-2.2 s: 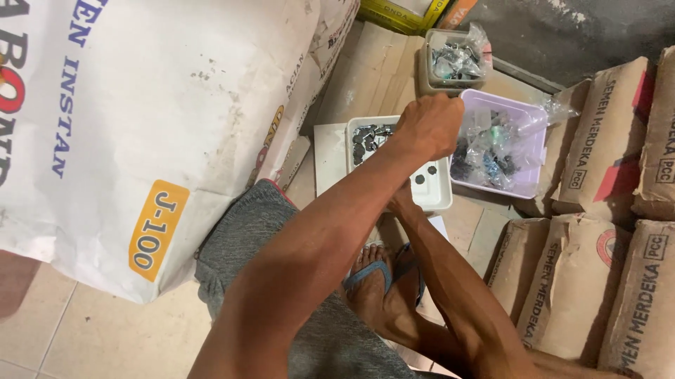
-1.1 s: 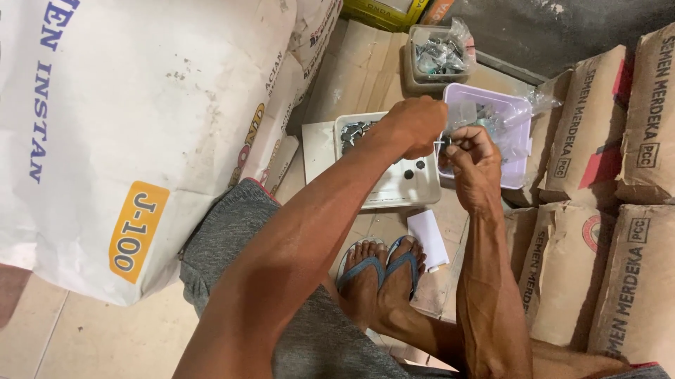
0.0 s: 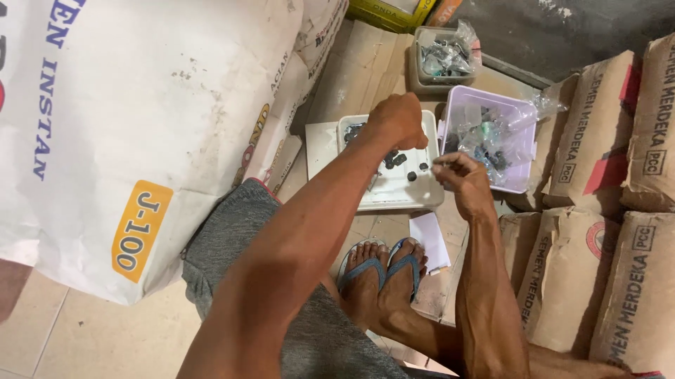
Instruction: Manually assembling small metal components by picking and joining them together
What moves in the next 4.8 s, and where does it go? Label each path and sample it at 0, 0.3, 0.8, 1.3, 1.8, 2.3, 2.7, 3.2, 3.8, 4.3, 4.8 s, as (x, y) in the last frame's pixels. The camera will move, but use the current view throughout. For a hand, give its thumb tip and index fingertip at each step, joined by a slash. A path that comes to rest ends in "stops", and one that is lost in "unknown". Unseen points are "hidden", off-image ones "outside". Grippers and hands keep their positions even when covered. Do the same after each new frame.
metal nail with black washer: hidden hidden hidden (442, 135) (443, 139) (455, 131) (414, 158) hidden hidden hidden hidden
left hand: (413, 134)/(411, 133) (420, 119)/(422, 120) (420, 129)/(423, 132) (426, 135)/(426, 137) (424, 128)/(426, 129) (444, 140)/(441, 143) (405, 126)/(408, 126) (415, 110)/(425, 117) (460, 107)/(461, 118) (458, 127)/(453, 124) (446, 144)/(446, 141)
right hand: (432, 168)/(437, 160) (399, 166)/(398, 162) (384, 154)/(388, 154) (456, 140)/(452, 135) (446, 143)/(448, 135) (444, 133)/(449, 127) (413, 161)/(419, 153) (372, 162)/(374, 158) (458, 130)/(461, 129) (462, 129)/(463, 127) (466, 131)/(471, 125)

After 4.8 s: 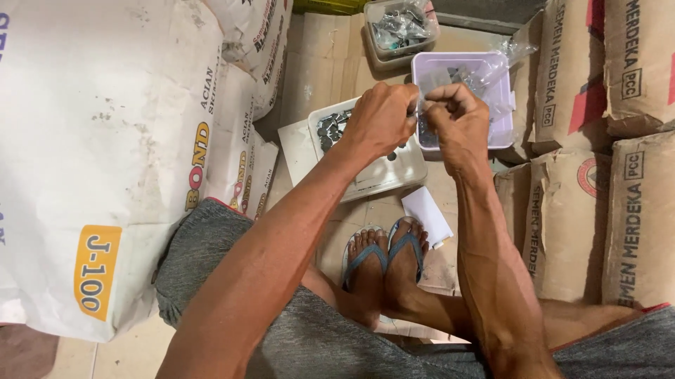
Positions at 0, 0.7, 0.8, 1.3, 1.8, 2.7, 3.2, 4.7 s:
metal nail with black washer: hidden hidden hidden hidden (436, 95) (423, 108) (383, 153) hidden
left hand: (410, 121)/(409, 118) (426, 106)/(417, 97) (406, 103)/(406, 99) (419, 111)/(413, 99) (410, 100)/(407, 115) (426, 107)/(415, 107) (385, 108)/(376, 107) (375, 137)/(374, 142)
right hand: (425, 104)/(429, 96) (379, 131)/(380, 135) (367, 123)/(368, 125) (414, 105)/(410, 98) (458, 91)/(449, 79) (408, 110)/(419, 97) (382, 152)/(379, 145) (381, 130)/(382, 125)

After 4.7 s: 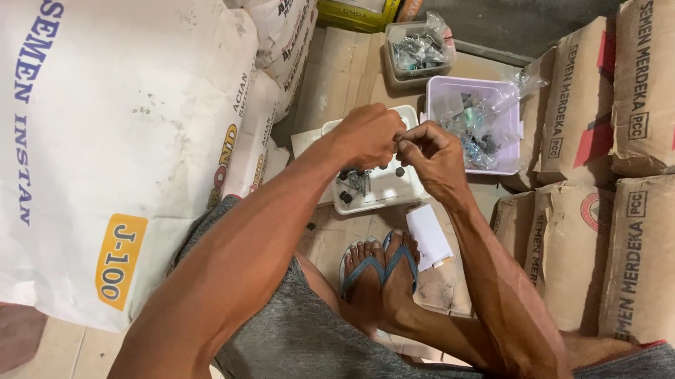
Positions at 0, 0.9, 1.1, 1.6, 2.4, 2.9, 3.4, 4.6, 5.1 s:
metal nail with black washer: hidden hidden hidden (390, 132) (413, 130) (403, 144) (407, 142) hidden hidden
left hand: (389, 151)/(388, 155) (382, 114)/(379, 115) (377, 103)/(374, 98) (374, 119)/(372, 119) (391, 125)/(390, 135) (391, 149)/(392, 149) (410, 145)/(400, 139) (366, 115)/(363, 119) (389, 143)/(389, 148)
right hand: (397, 144)/(398, 140) (388, 164)/(386, 158) (378, 131)/(380, 134) (396, 130)/(395, 133) (422, 133)/(423, 124) (400, 146)/(402, 141) (404, 141)/(408, 138) (377, 148)/(379, 141) (418, 150)/(418, 145)

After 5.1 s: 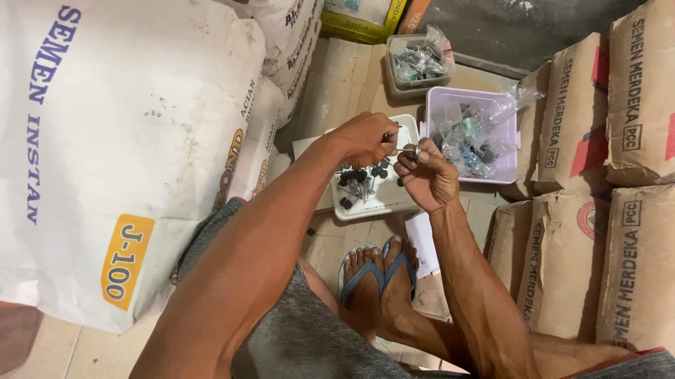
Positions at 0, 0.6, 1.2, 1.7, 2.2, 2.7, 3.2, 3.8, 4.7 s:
metal nail with black washer: (409, 152) (406, 155) (420, 136) (403, 157) hidden hidden hidden hidden hidden
metal nail with black washer: hidden hidden hidden hidden hidden (408, 148) (399, 152) (399, 159) (419, 150)
left hand: (391, 149)/(390, 154) (388, 155)/(385, 160) (423, 139)/(416, 133) (396, 153)/(383, 149) (362, 137)/(363, 125) (398, 151)/(392, 145) (383, 142)/(382, 154) (386, 147)/(386, 154) (394, 151)/(388, 148)
right hand: (419, 156)/(419, 151) (414, 158)/(410, 150) (417, 136)/(425, 130) (404, 159)/(407, 154) (374, 168)/(371, 156) (409, 146)/(416, 144) (405, 149)/(407, 145) (405, 148)/(405, 147) (423, 142)/(424, 144)

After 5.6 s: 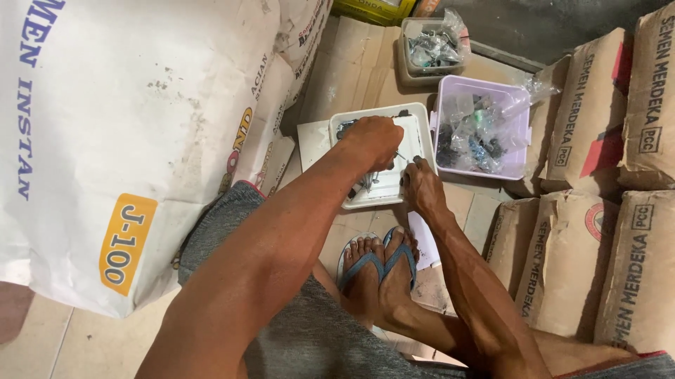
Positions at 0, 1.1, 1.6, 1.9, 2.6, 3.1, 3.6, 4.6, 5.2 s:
metal nail with black washer: hidden (431, 118) (423, 110) (421, 117) (419, 123) (395, 158) hidden hidden hidden
left hand: (386, 152)/(383, 149) (423, 115)/(422, 117) (413, 99)/(420, 103) (410, 101)/(416, 104) (413, 114)/(418, 118) (385, 156)/(385, 147) (375, 147)/(377, 152) (401, 151)/(397, 137) (400, 121)/(405, 127)
right hand: (408, 177)/(407, 176) (432, 126)/(440, 116) (424, 133)/(429, 119) (427, 131)/(427, 120) (426, 131)/(427, 123) (396, 161)/(404, 161) (384, 193)/(383, 186) (408, 148)/(407, 148) (439, 129)/(442, 111)

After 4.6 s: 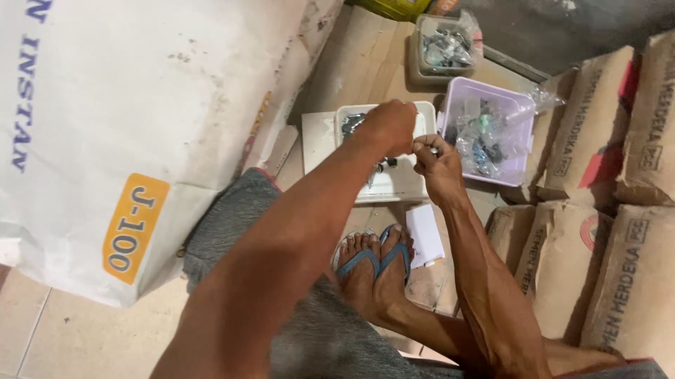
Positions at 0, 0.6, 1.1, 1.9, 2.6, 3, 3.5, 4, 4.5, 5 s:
metal nail with black washer: hidden (418, 123) (432, 129) (431, 130) hidden hidden hidden hidden hidden hidden
left hand: (409, 146)/(406, 132) (413, 116)/(417, 122) (417, 124)/(421, 131) (421, 126)/(428, 133) (396, 128)/(397, 134) (389, 133)/(386, 136) (404, 129)/(400, 129) (390, 125)/(392, 128) (398, 132)/(401, 135) (404, 144)/(404, 145)
right hand: (416, 144)/(415, 144) (457, 127)/(460, 109) (463, 132)/(462, 121) (435, 136)/(436, 117) (399, 168)/(396, 164) (381, 158)/(383, 159) (407, 135)/(402, 141) (365, 183)/(372, 183) (418, 146)/(443, 131) (422, 144)/(439, 133)

